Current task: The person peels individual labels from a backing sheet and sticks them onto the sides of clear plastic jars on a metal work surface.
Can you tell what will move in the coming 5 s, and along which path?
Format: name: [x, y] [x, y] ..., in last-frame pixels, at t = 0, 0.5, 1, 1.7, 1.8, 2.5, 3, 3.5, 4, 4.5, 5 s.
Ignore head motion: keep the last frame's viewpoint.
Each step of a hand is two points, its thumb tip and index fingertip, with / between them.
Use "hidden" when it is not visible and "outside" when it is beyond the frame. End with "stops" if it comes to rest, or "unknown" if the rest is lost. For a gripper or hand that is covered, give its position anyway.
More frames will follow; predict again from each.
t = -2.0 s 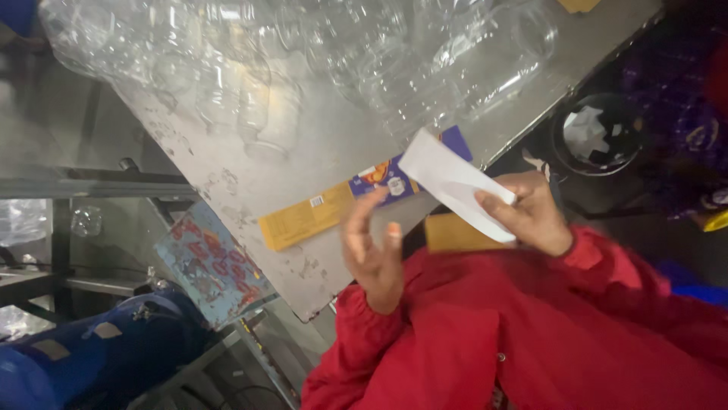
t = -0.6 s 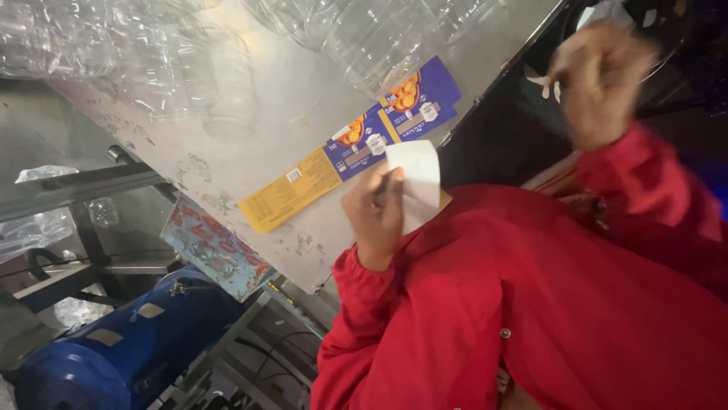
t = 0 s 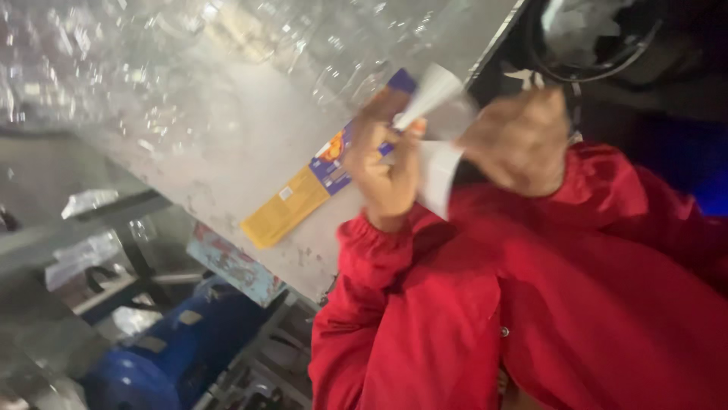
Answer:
purple and yellow cracker label: [438, 131] [584, 105] [545, 139] [445, 225] [445, 220] [418, 163] [413, 146] [314, 140] [248, 136] stops
clear plastic jar: hidden [312, 105] [363, 157] [432, 214] [452, 204] [416, 150] [409, 158] [219, 144] [203, 147] stops
purple and yellow cracker label: hidden hidden hidden hidden hidden hidden hidden hidden [311, 176] [344, 137] [351, 163]
left hand: [420, 123]/[400, 131] [293, 139]/[253, 103] [349, 174]/[325, 148] [399, 239]/[398, 177] [397, 233]/[386, 167] [397, 189]/[359, 145] [432, 201]/[377, 153] [263, 126]/[214, 99] [356, 165]/[353, 157] [320, 174]/[308, 158] [413, 203]/[407, 192]
right hand: [455, 148]/[458, 136] [615, 99]/[613, 78] [570, 100]/[553, 95] [518, 183]/[517, 156] [506, 161]/[519, 150] [452, 212]/[441, 229] [447, 194]/[445, 155] [443, 131]/[430, 112] [444, 140]/[431, 139] [430, 82]/[441, 86] [445, 172]/[449, 165]

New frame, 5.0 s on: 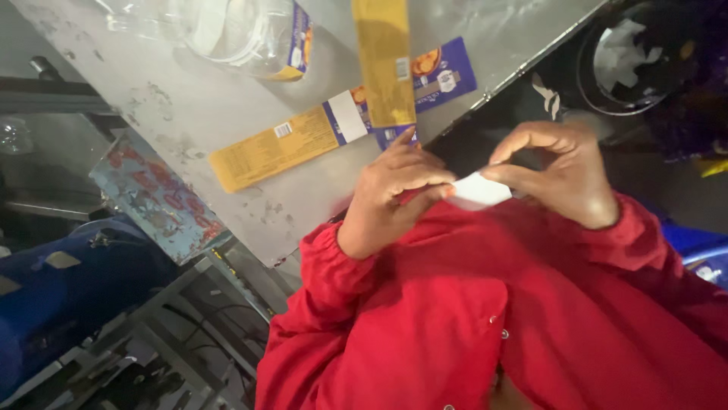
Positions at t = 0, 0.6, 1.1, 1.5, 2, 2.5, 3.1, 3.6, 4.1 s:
purple and yellow cracker label: [396, 125] [391, 140] [382, 125] [387, 141] [468, 185] [436, 150] [456, 156] [443, 113] [611, 136]
left hand: [450, 190]/[451, 176] [452, 186]/[452, 180] [441, 175]/[445, 164] [424, 168]/[418, 168] [459, 197]/[463, 155] [420, 177]/[407, 144] [439, 158]/[442, 149] [420, 103]/[421, 95] outside
right hand: [486, 170]/[494, 165] [474, 173]/[468, 166] [454, 169]/[454, 161] [514, 140]/[500, 132] [468, 204]/[454, 187] [484, 161]/[485, 152] [528, 106]/[510, 120] [601, 95]/[625, 69] [652, 128]/[649, 126]

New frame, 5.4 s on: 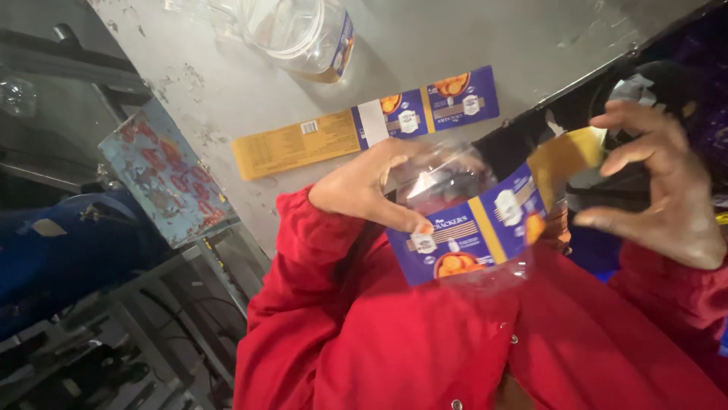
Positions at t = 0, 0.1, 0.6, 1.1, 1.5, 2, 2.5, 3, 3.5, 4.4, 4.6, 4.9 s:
purple and yellow cracker label: [489, 222] [481, 225] [568, 179] [546, 145] [550, 155] [533, 149] [451, 96] [386, 54] stops
clear plastic jar: [466, 216] [481, 211] [563, 178] [542, 136] [528, 151] [489, 154] [375, 12] stops
purple and yellow cracker label: hidden hidden hidden hidden hidden hidden hidden [358, 119] [357, 126] [556, 65] [520, 124] [494, 113]
left hand: [429, 238]/[473, 167] [445, 235]/[479, 152] [510, 211]/[514, 97] [498, 164]/[471, 80] [501, 202]/[472, 102] [512, 200]/[492, 123] [410, 74]/[410, 35] [419, 127]/[414, 128] [428, 133]/[414, 124] [474, 190]/[464, 146] [483, 194]/[484, 187] [464, 183]/[464, 179]
right hand: [566, 209]/[593, 167] [550, 214]/[576, 184] [577, 170]/[597, 145] [500, 205]/[500, 206] [523, 232]/[533, 224] [542, 120]/[596, 56] [533, 137]/[540, 113] [494, 132]/[499, 107] [470, 134]/[470, 121] [613, 143]/[623, 129] [497, 185]/[503, 171] [485, 183]/[481, 174]

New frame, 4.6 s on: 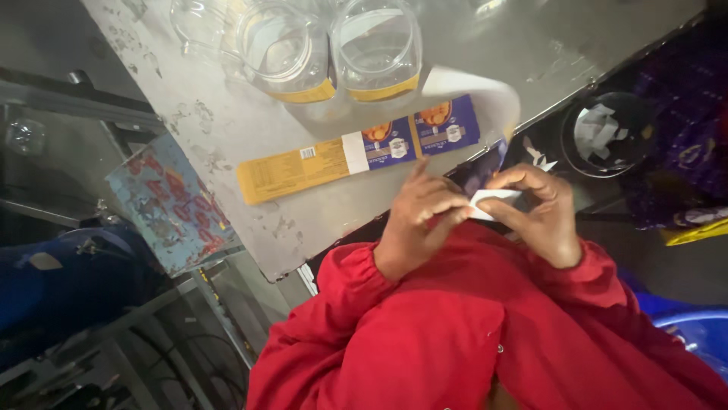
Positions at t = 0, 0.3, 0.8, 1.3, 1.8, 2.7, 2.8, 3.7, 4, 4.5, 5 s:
purple and yellow cracker label: [498, 148] [474, 140] [466, 145] [464, 150] [456, 201] [446, 209] [451, 213] [442, 186] [445, 164] [531, 178] [570, 199]
clear plastic jar: hidden hidden hidden hidden hidden hidden hidden outside outside outside [456, 211]
left hand: [469, 211]/[470, 205] [451, 202]/[451, 197] [442, 202]/[449, 197] [446, 215]/[437, 212] [458, 216]/[462, 197] [444, 202]/[440, 203] [449, 201]/[452, 193] [432, 175]/[432, 166] [427, 149]/[429, 144] outside [462, 184]/[443, 178]
right hand: [481, 204]/[486, 191] [470, 202]/[466, 194] [459, 190]/[460, 186] [512, 208]/[486, 170] [461, 218]/[456, 209] [455, 200]/[451, 190] [503, 161]/[491, 165] [610, 110]/[606, 124] [527, 181]/[559, 155] [556, 183]/[557, 178] [585, 179]/[579, 168]

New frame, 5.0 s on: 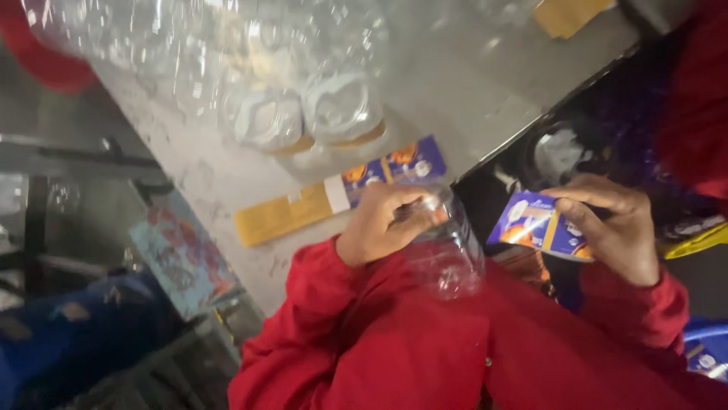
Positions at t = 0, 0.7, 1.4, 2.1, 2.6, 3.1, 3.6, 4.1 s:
purple and yellow cracker label: [292, 145] [292, 145] [292, 145] [292, 145] [292, 145] [330, 112] [374, 74] [632, 178]
clear plastic jar: [271, 121] [271, 121] [271, 121] [271, 121] [271, 121] [327, 95] [379, 71] [652, 176]
purple and yellow cracker label: [362, 136] [362, 136] [362, 136] [362, 136] [362, 136] [452, 119] [545, 101] [640, 84]
clear plastic jar: [345, 110] [345, 110] [345, 110] [345, 110] [345, 110] [455, 100] [555, 91] [644, 83]
purple and yellow cracker label: [544, 225] [456, 253] [449, 198] [447, 209] [403, 221] [419, 171] [430, 136] hidden
clear plastic jar: [441, 241] [455, 238] [449, 177] [436, 203] [381, 214] [285, 164] [429, 136] hidden
left hand: [439, 217]/[422, 212] [424, 254]/[440, 191] [418, 199]/[402, 160] [423, 234]/[403, 179] [404, 242]/[378, 201] [288, 213]/[277, 199] [274, 259]/[270, 251] [267, 238]/[232, 216]
right hand: [558, 205]/[550, 196] [513, 252]/[531, 233] [459, 258]/[449, 254] [457, 218]/[467, 206] [424, 183]/[447, 121] [273, 160]/[247, 115] [412, 138]/[393, 132] [614, 165]/[611, 152]

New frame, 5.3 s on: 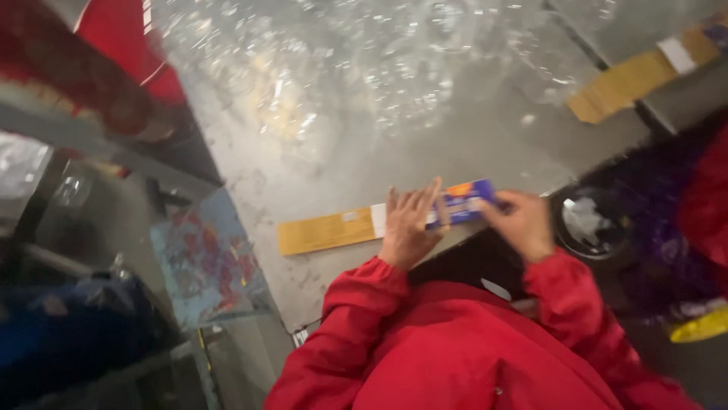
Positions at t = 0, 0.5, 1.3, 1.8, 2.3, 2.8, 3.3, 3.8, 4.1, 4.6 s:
purple and yellow cracker label: [387, 219] [509, 208] [379, 219] [378, 221] [524, 150] [470, 226] [449, 259] [447, 262] [461, 248] [441, 246]
left hand: [446, 228]/[435, 178] [403, 226]/[409, 189] [407, 233]/[412, 213] [410, 228]/[403, 229] [408, 235]/[400, 209] [437, 265]/[441, 258] [436, 257]/[440, 250] [438, 255]/[442, 247] [445, 257]/[445, 252] [416, 245]/[414, 243]
right hand: [480, 206]/[492, 198] [627, 197]/[627, 200] [509, 213]/[507, 205] [473, 227]/[480, 195] [577, 193]/[578, 191] [450, 262]/[451, 245] [453, 260]/[457, 245] [496, 228]/[488, 229] [451, 252]/[453, 247] [466, 254]/[462, 241]

